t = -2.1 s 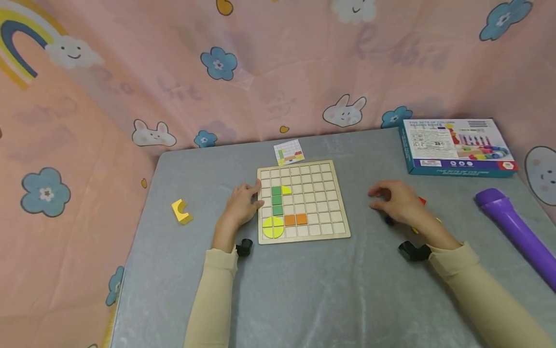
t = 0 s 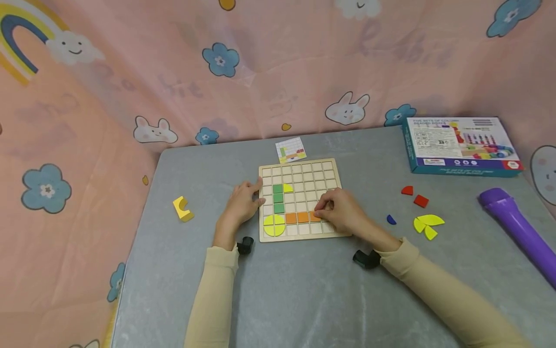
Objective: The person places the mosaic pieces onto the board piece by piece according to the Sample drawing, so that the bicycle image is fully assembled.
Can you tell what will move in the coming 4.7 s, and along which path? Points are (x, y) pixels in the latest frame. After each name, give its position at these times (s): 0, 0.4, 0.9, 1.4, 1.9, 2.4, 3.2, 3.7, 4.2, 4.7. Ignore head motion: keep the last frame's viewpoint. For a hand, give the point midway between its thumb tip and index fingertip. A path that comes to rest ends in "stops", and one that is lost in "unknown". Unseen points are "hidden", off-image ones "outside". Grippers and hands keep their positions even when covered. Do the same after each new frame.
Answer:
blue semicircle tile: (391, 219) (391, 219) (391, 219) (390, 218) (375, 214) (328, 218) (304, 225) stops
right hand: (322, 213) (322, 214) (366, 209) (398, 219) (383, 218) (336, 221) (312, 226) (339, 212) (387, 194) (426, 215)

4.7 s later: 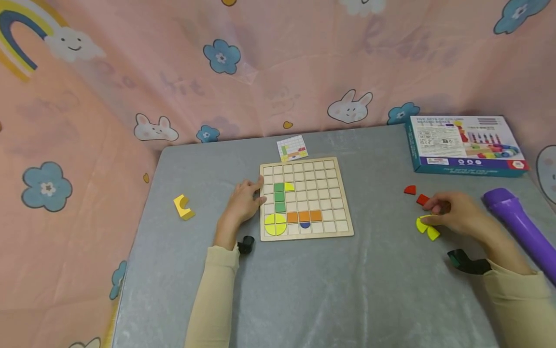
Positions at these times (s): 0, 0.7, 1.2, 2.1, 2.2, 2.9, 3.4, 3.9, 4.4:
yellow quarter-circle tile: (425, 218) (402, 203) (342, 206) (328, 216) stops
yellow quarter-circle tile: (420, 226) (420, 226) (420, 226) (420, 226) (420, 226) (420, 226) (417, 224) (370, 214) (340, 212)
right hand: (429, 215) (399, 206) (350, 204) (335, 211) (337, 210) (410, 220) (414, 223) (370, 217) (348, 211)

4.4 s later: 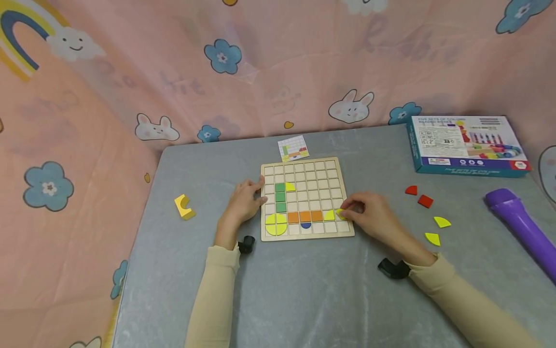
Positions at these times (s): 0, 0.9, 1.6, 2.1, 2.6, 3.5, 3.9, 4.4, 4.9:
yellow quarter-circle tile: (433, 238) (433, 238) (431, 236) (429, 235) (402, 227) (331, 226) stops
right hand: (349, 212) (350, 211) (377, 215) (429, 232) (401, 229) (337, 224) (337, 220) (336, 215) (360, 207)

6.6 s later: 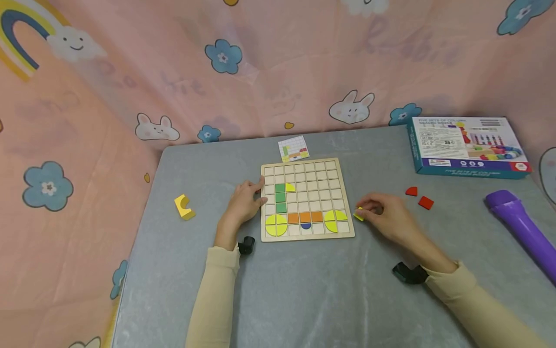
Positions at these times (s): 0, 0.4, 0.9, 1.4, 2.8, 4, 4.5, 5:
yellow quarter-circle tile: (359, 215) (342, 224) stops
red square tile: (426, 203) (426, 203) (426, 203) hidden (346, 197) (339, 203) stops
red quarter-circle tile: (412, 191) (412, 191) (412, 191) (412, 191) (412, 191) (412, 192) (390, 190) (331, 200)
right hand: (363, 210) (349, 220) (352, 220) (395, 201) (351, 199) (414, 190) (393, 190) (336, 200)

